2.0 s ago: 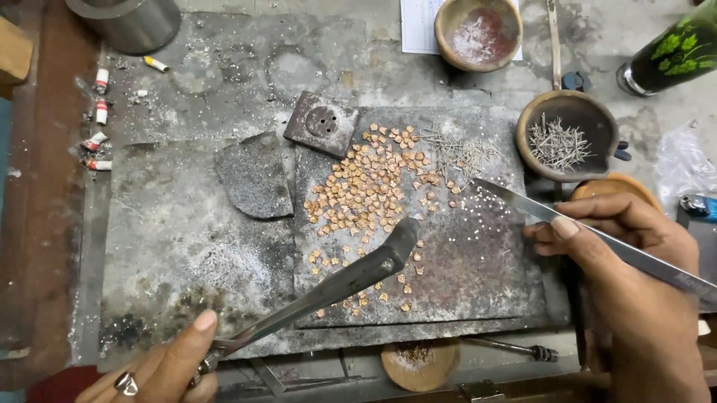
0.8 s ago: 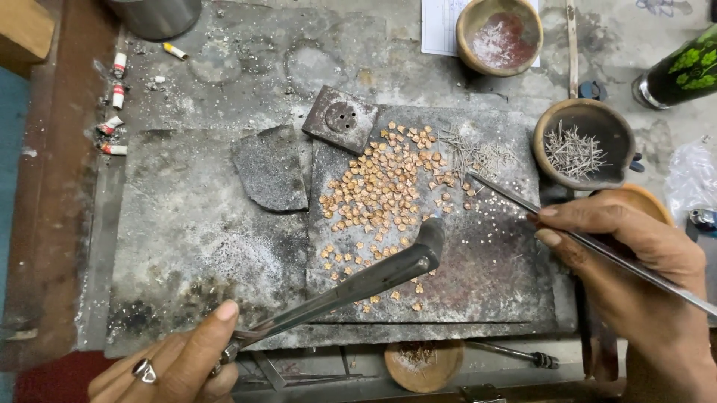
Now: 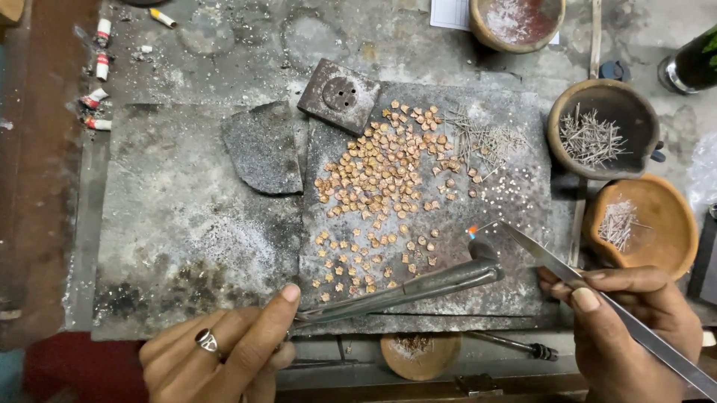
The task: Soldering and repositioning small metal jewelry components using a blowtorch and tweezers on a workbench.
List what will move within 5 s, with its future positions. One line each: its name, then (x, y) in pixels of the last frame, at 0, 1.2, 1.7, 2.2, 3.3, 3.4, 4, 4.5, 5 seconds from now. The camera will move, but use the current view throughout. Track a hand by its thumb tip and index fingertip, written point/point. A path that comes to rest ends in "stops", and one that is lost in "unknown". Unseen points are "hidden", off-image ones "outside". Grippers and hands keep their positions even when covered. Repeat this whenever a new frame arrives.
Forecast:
metal blowtorch: (398, 296) (404, 294) (367, 291) (325, 305) (358, 328) stops
steel tweezers: (611, 308) (596, 300) (601, 302) (565, 328) (540, 320) stops
thin silver pin: (486, 226) (484, 226) (490, 226) hidden (457, 258) stops
left hand: (283, 318)/(291, 292) (286, 309)/(293, 289) (212, 322)/(232, 289) (184, 348)/(177, 295) (236, 329)/(240, 313) (236, 327)/(239, 314) (230, 329)/(242, 310) stops
right hand: (579, 289)/(593, 285) (578, 290)/(591, 286) (580, 290)/(594, 287) (546, 324)/(562, 317) (541, 332)/(558, 329) (540, 333)/(554, 329) stops

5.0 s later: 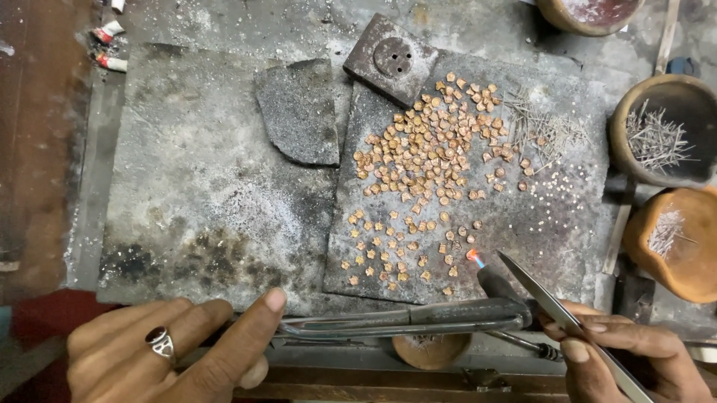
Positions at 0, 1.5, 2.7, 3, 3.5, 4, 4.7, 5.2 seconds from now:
metal blowtorch: (403, 320) (347, 272) (375, 279) (389, 281) (397, 284) (401, 282) (444, 293) (450, 292)
steel tweezers: (574, 328) (669, 239) (630, 333) (645, 338) (636, 351) (633, 352) (629, 348) (635, 313)
thin silver pin: hidden hidden (508, 242) (515, 244) (515, 244) (528, 247) (522, 234) (517, 225)
left hand: (255, 313)/(276, 295) (224, 340)/(214, 271) (227, 321)/(227, 268) (232, 307)/(242, 271) (241, 304)/(254, 269) (250, 305)/(261, 270) (318, 306)/(324, 277) (325, 311)/(329, 276)
right hand: (573, 343)/(590, 336) (617, 207)/(626, 200) (592, 325)/(607, 309) (627, 345)/(645, 331) (626, 355)/(635, 345) (621, 360)/(638, 348) (597, 355)/(602, 344) (616, 312)/(628, 303)

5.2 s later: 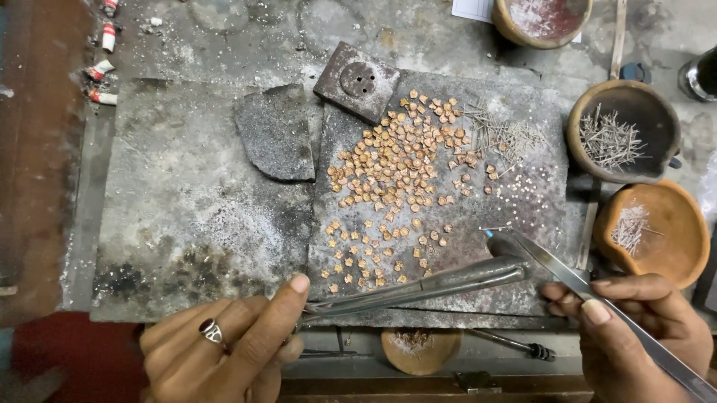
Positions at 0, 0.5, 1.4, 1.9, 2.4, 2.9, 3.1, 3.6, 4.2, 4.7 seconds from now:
metal blowtorch: (414, 292) (416, 285) (401, 288) (321, 306) (339, 333) (343, 339) (343, 339) (343, 340) (341, 336) (326, 329)
steel tweezers: (605, 307) (606, 308) (607, 311) (554, 331) (527, 330) (509, 330) stops
thin silver pin: (493, 228) (497, 227) (501, 231) (463, 267) (442, 260) (439, 261) (438, 262) (436, 262) (436, 262) hidden
left hand: (300, 316)/(301, 283) (304, 319)/(308, 277) (270, 313)/(276, 282) (188, 342)/(188, 286) (202, 341)/(217, 309) (188, 342)/(218, 312) (193, 347)/(214, 315) (188, 338)/(215, 315) (191, 339)/(216, 309) (172, 386)/(177, 304)
right hand: (587, 306)/(599, 297) (592, 302)/(599, 290) (591, 307)/(602, 296) (551, 346)/(560, 332) (515, 338)/(532, 325) (504, 343)/(518, 332) stops

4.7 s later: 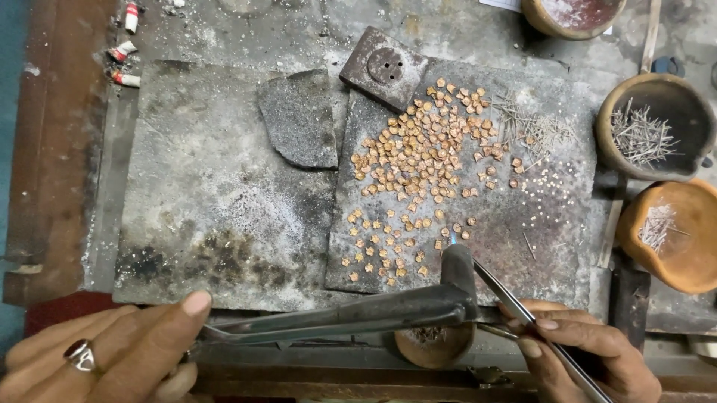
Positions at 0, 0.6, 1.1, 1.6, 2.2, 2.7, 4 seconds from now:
metal blowtorch: (347, 319) (321, 278) (414, 302) (492, 312) (493, 304) (484, 302) (351, 312)
steel tweezers: (532, 326) (595, 347) (618, 347) (640, 345) (648, 346) (650, 351) (542, 338)
thin silver pin: (529, 245) (529, 245) (531, 263) hidden hidden hidden hidden
left hand: (195, 370)/(204, 288) (161, 341)/(165, 271) (264, 314)/(282, 282) (362, 324)/(369, 287) (363, 315)/(373, 281) (370, 318)/(376, 273) (226, 324)/(231, 288)
right hand: (526, 338)/(540, 327) (595, 378)/(611, 353) (619, 363)/(629, 349) (639, 347)/(650, 344) (634, 344)/(645, 339) (625, 340)/(638, 335) (533, 344)/(549, 337)

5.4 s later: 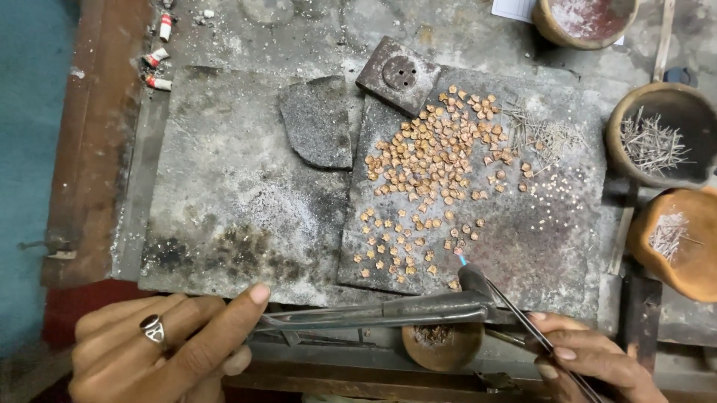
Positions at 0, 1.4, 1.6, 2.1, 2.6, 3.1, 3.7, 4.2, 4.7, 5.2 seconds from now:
metal blowtorch: (379, 313) (385, 309) (387, 306) (388, 305) (307, 276) (302, 280) (371, 286) (381, 276) (393, 271) (398, 275)
steel tweezers: (540, 338) (539, 345) (538, 345) (538, 345) (537, 342) (562, 394) (699, 256) (677, 215) (664, 303) (583, 329)
thin silver pin: hidden hidden hidden hidden (467, 270) (493, 344) hidden hidden hidden hidden
small copper flower piece: (458, 251) (458, 251) (458, 251) (458, 251) (458, 250) (482, 330) hidden hidden hidden hidden
left hand: (247, 303)/(264, 292) (254, 297)/(275, 285) (262, 303)/(276, 287) (267, 306)/(277, 288) (111, 328)/(154, 295) (178, 337)/(164, 277) (241, 319)/(245, 268) (252, 305)/(253, 266) (253, 303)/(258, 264) (262, 308)/(266, 268)
right hand: (542, 374)/(556, 352) (548, 379)/(538, 349) (545, 383)/(539, 348) (542, 383)/(539, 348) (540, 379)/(535, 347) outside (676, 246)/(692, 239) (637, 192)/(646, 186) (666, 307)/(671, 293) (579, 336)/(611, 343)

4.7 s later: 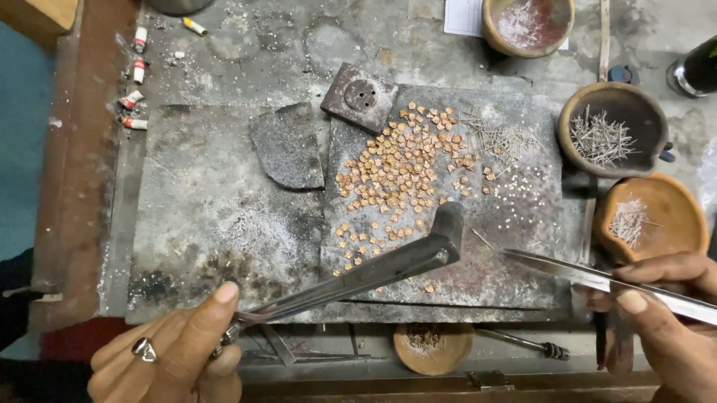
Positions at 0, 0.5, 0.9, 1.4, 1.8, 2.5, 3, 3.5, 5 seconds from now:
metal blowtorch: (358, 281) (363, 284) (369, 285) (373, 284) (370, 285) (375, 291) (371, 287) (370, 284) (366, 280)
steel tweezers: (622, 287) (547, 319) (504, 320) (591, 331) (512, 340) (555, 325) (567, 323) (547, 327) (514, 338)
left hand: (226, 324)/(228, 287) (234, 328)/(234, 289) (230, 320)/(240, 288) (233, 314)/(244, 287) (238, 338)/(243, 292) (238, 351)/(243, 295) (236, 345)/(238, 294) (236, 341)/(236, 291) (234, 344)/(232, 290)
right hand: (623, 290)/(628, 276) (544, 325)/(572, 329) (490, 311)/(504, 329) (573, 335)/(589, 320) (499, 335)/(518, 336) (528, 317)/(542, 309) (562, 341)/(576, 323) (534, 336)/(540, 318) (513, 356)/(518, 338)

